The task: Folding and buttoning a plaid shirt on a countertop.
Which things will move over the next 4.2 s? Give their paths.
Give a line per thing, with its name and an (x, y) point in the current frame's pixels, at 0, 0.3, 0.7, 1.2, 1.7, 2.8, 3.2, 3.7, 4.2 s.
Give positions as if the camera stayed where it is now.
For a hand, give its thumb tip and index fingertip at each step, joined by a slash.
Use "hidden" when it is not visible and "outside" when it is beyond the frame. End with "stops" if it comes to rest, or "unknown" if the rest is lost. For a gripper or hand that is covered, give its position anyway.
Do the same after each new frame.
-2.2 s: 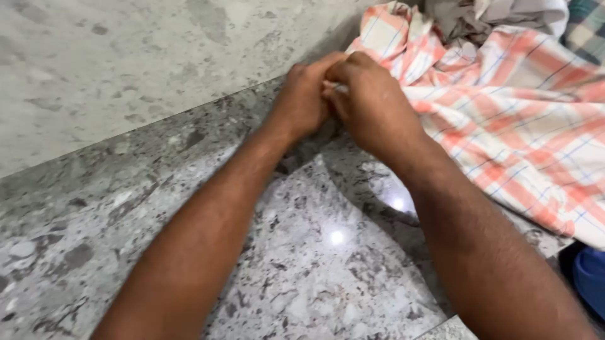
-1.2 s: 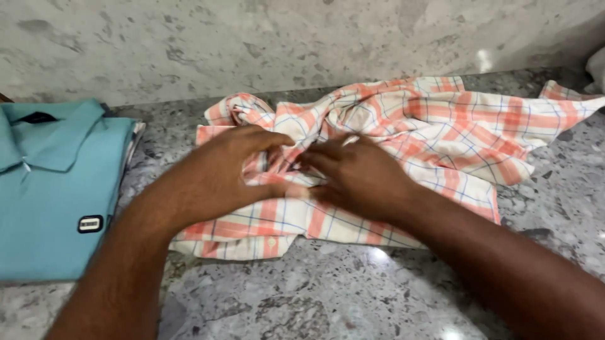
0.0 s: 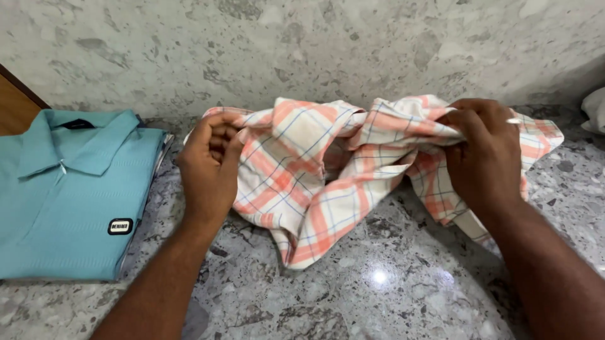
orange and white plaid shirt: (364, 165) (365, 173) (365, 176) (357, 183) (370, 181) (405, 170) (413, 169) (415, 172) (407, 172)
left hand: (242, 136)/(237, 120) (267, 184)/(265, 145) (257, 199)/(264, 188) (244, 150)/(228, 135) (247, 180)/(256, 180) (278, 173)/(269, 174) (303, 186)/(312, 152) (321, 187)/(317, 165) (314, 184)/(311, 181)
right hand: (447, 140)/(445, 121) (432, 157)/(435, 125) (421, 193)/(397, 171) (437, 146)/(453, 112) (470, 160)/(447, 147) (322, 195)/(324, 178) (324, 170)/(330, 166) (325, 171)/(332, 178) (325, 173)/(326, 180)

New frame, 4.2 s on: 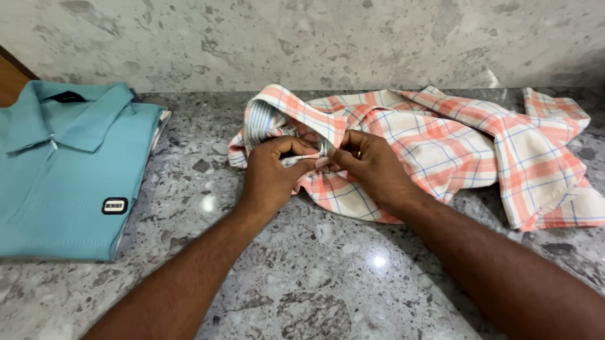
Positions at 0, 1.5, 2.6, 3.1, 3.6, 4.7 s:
left hand: (318, 163)/(314, 160) (321, 160)/(315, 147) (282, 171)/(286, 161) (300, 170)/(287, 177) (316, 160)/(311, 157) (318, 170)/(319, 168)
right hand: (330, 152)/(331, 159) (347, 143)/(344, 130) (320, 191)/(320, 176) (331, 162)/(331, 140) (322, 163)/(329, 148) (332, 160)/(336, 163)

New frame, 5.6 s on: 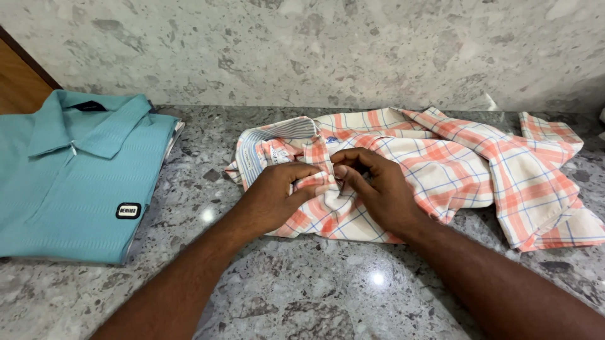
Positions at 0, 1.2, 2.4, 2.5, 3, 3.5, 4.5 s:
left hand: (325, 192)/(323, 177) (340, 191)/(347, 153) (332, 181)/(323, 165) (328, 175)/(316, 160) (326, 178)/(320, 172) (328, 181)/(323, 179) (320, 183)/(318, 175)
right hand: (340, 170)/(333, 164) (347, 186)/(351, 173) (337, 171)/(344, 165) (338, 173)/(344, 165) (338, 176)/(343, 168) (337, 179)/(344, 174) (339, 175)/(339, 162)

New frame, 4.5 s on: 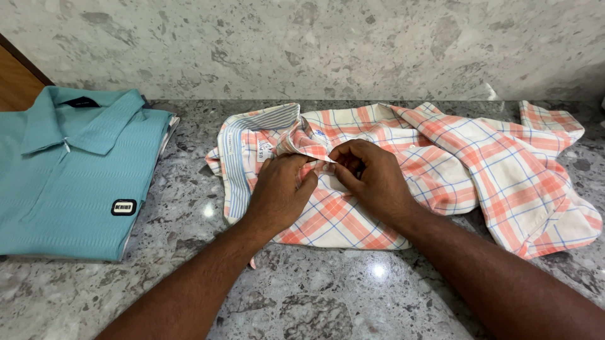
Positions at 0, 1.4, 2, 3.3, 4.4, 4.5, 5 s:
left hand: (317, 177)/(316, 168) (324, 172)/(318, 165) (330, 164)/(340, 144) (337, 168)/(324, 155) (329, 178)/(329, 170) stops
right hand: (336, 168)/(337, 154) (330, 174)/(334, 159) (337, 169)/(341, 157) (343, 157)/(344, 160) (340, 174)/(347, 175) (339, 174)/(347, 174) (344, 173)/(352, 170)

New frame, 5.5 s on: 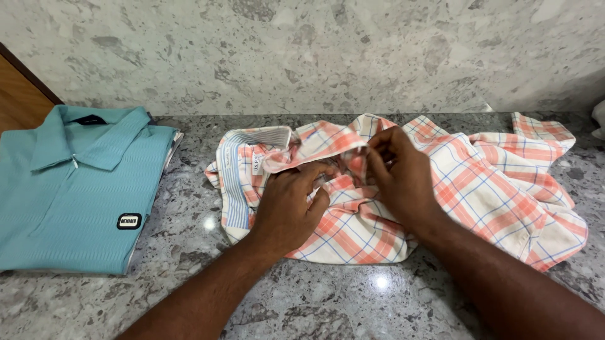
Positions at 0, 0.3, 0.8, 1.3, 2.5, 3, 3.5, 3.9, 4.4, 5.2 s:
orange and white plaid shirt: (421, 184) (415, 179) (407, 183) (403, 183) (406, 181) (405, 180) (406, 179) (401, 176) (378, 182) (337, 180)
left hand: (325, 190)/(330, 172) (338, 197)/(330, 184) (324, 202)/(318, 201) (333, 185)/(322, 186) (336, 187)/(330, 187) (332, 190)/(329, 188) (331, 192)/(332, 183) (328, 178)/(321, 183) (311, 164)/(318, 168) (229, 187)/(228, 158)
right hand: (367, 152)/(374, 148) (342, 167)/(346, 157) (375, 169)/(366, 157) (339, 193)/(344, 174) (343, 179)/(347, 172) (344, 185)/(344, 179) (346, 183)/(349, 173) (337, 192)/(340, 176) (384, 190)/(396, 134) (480, 127)/(491, 114)

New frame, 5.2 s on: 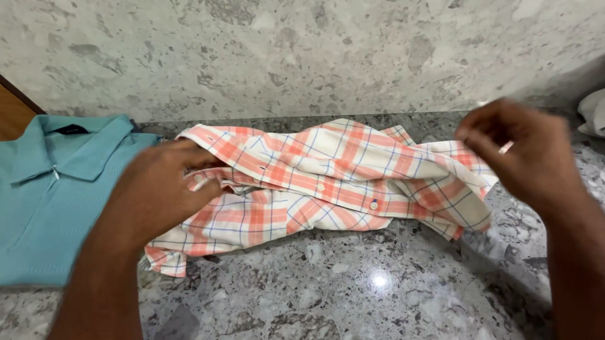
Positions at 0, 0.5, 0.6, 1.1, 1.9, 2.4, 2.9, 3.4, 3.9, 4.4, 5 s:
orange and white plaid shirt: (326, 184) (332, 179) (333, 180) (331, 168) (326, 174) (327, 177) (326, 177) (328, 177) (333, 179) (326, 173) (329, 174)
left hand: (217, 194)/(215, 165) (321, 213)/(321, 174) (317, 212)/(316, 170) (314, 202)/(317, 174) (321, 202)/(317, 188) (323, 195)/(316, 184) (316, 196)/(317, 185) (323, 204)/(317, 185) (315, 198)/(322, 182) (345, 207)/(353, 183) (366, 200)/(371, 173)
right hand: (468, 125)/(479, 112) (421, 175)/(415, 170) (444, 135)/(436, 128) (324, 203)/(323, 181) (330, 189)/(334, 178) (333, 185)/(334, 185) (332, 189)/(334, 190) (334, 183)/(338, 181) (379, 146)/(377, 142) (383, 190)/(385, 181) (379, 183)/(395, 188)

